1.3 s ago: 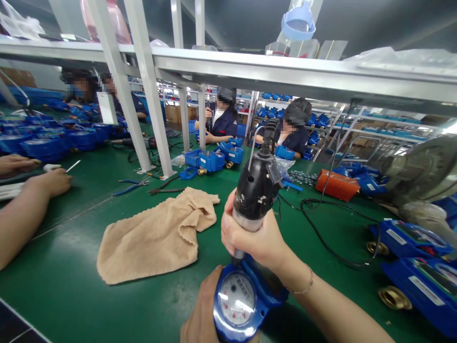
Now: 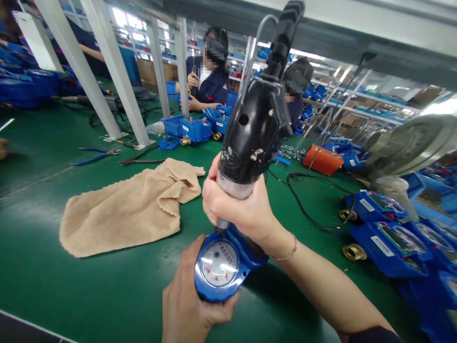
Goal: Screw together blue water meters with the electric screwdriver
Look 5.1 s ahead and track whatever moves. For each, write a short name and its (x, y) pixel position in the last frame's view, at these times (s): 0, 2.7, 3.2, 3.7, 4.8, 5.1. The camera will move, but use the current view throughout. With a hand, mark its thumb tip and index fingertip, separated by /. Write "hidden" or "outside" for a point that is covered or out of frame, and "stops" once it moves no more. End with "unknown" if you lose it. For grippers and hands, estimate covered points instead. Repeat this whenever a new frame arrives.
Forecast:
blue water meter: (227, 262) (225, 259) (227, 258) (239, 264) (237, 265) hidden
black and silver electric screwdriver: (240, 173) (321, 244) (316, 224) hidden (279, 190) (272, 190)
left hand: (230, 276)/(201, 238) (229, 279)/(202, 240) (233, 277)/(205, 238) (240, 287)/(211, 245) (232, 279)/(208, 245) unknown
right hand: (187, 195)/(213, 179) (240, 283)/(278, 255) unknown

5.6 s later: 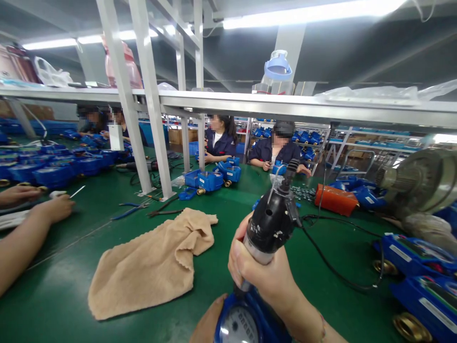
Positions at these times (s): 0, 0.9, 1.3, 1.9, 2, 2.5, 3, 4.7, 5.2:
blue water meter: hidden (247, 332) (246, 329) (245, 329) (247, 327) (253, 314) (254, 317) (240, 290) (239, 269)
black and silver electric screwdriver: (263, 240) (270, 237) (265, 244) (272, 240) (277, 238) (344, 224) (305, 240) (300, 277) (300, 277)
right hand: (228, 242)/(237, 238) (233, 241)/(244, 225) (226, 246)/(242, 234) (229, 239)/(239, 224) (233, 236)/(243, 223) (307, 209)/(313, 208) (291, 242)/(294, 233) (247, 285)/(246, 260) (240, 275)/(233, 254)

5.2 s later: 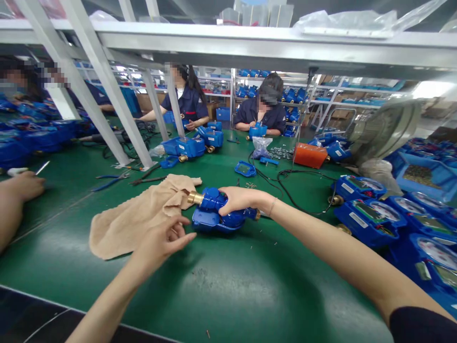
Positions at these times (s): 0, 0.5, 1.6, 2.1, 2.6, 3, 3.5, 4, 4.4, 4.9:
blue water meter: (220, 212) (209, 221) (215, 228) (221, 230) (221, 231) (222, 233) (220, 235) (219, 237) stops
black and silver electric screwdriver: (261, 205) (261, 205) (261, 205) (268, 210) (281, 184) (317, 166) (287, 177) (268, 189) (262, 186) (265, 185)
left hand: (198, 232)/(194, 222) (210, 239)/(196, 196) (224, 247)/(192, 221) (223, 256)/(191, 228) (223, 258)/(192, 227) (228, 260)/(194, 229) (227, 262)/(198, 233) unknown
right hand: (220, 215)/(215, 203) (218, 221)/(211, 212) (221, 214)/(217, 207) (258, 203)/(258, 199) (277, 189)/(278, 181) (294, 163)/(305, 157) (263, 182)/(271, 173) (246, 193)/(254, 186) (245, 196)/(254, 189) (247, 193)/(253, 183)

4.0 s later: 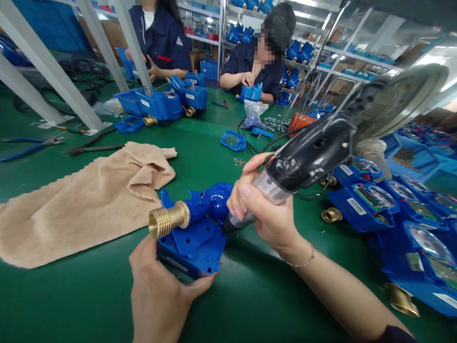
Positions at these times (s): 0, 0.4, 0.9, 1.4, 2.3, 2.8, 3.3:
black and silver electric screwdriver: (280, 181) (267, 174) (274, 172) (270, 181) (285, 181) hidden hidden
right hand: (237, 184)/(251, 170) (234, 186)/(249, 176) (238, 183)/(248, 165) (236, 196)/(252, 177) (237, 189)/(255, 180) unknown

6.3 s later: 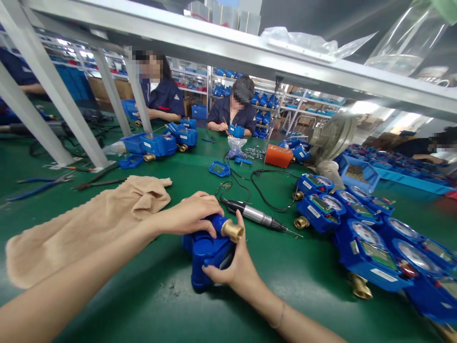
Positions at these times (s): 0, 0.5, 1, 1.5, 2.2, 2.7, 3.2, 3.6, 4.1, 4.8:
blue water meter: (210, 248) (199, 244) (199, 238) (195, 240) (189, 244) (188, 245) (189, 247) (192, 240) stops
black and silver electric screwdriver: (251, 213) (251, 213) (248, 207) (254, 142) (159, 184) (150, 185) (144, 183) (207, 150) (176, 194) (185, 194)
left hand: (218, 231)/(220, 221) (216, 220)/(204, 214) (179, 243)/(196, 210) (176, 241)/(194, 208) (172, 246)/(187, 220) (170, 250)/(174, 233) (170, 250)/(187, 221) (173, 248)/(193, 213) (172, 243)/(191, 214) (173, 243)/(193, 213)
right hand: (203, 270)/(237, 213) (219, 264)/(224, 211) (247, 212)/(245, 199) (232, 132)/(231, 125) (145, 195)/(153, 184) (137, 201)/(151, 196) (130, 202)/(147, 197) (175, 162)/(177, 149) (160, 215)/(165, 197) (166, 218)/(172, 202)

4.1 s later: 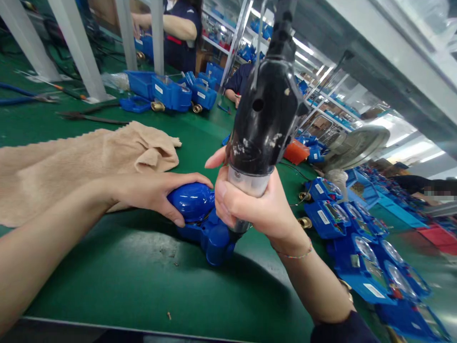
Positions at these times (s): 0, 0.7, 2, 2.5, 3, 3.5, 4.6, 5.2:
blue water meter: (205, 219) (205, 217) (204, 217) (205, 217) (204, 217) (212, 216) (215, 214) (218, 203)
black and silver electric screwdriver: (251, 170) (254, 173) (258, 174) (255, 167) (251, 164) (363, 116) (279, 199) (279, 199)
left hand: (186, 216)/(209, 189) (186, 216)/(210, 188) (183, 221)/(210, 186) (184, 221)/(210, 183) (184, 219)/(211, 184) (188, 225)/(218, 194) (215, 201)/(217, 190) (234, 214)/(248, 183)
right hand: (210, 190)/(214, 166) (214, 196)/(224, 177) (213, 191)/(220, 166) (222, 182)/(233, 177) (215, 182)/(230, 178) (316, 116)/(311, 116) (233, 241)/(244, 183) (220, 222)/(236, 174)

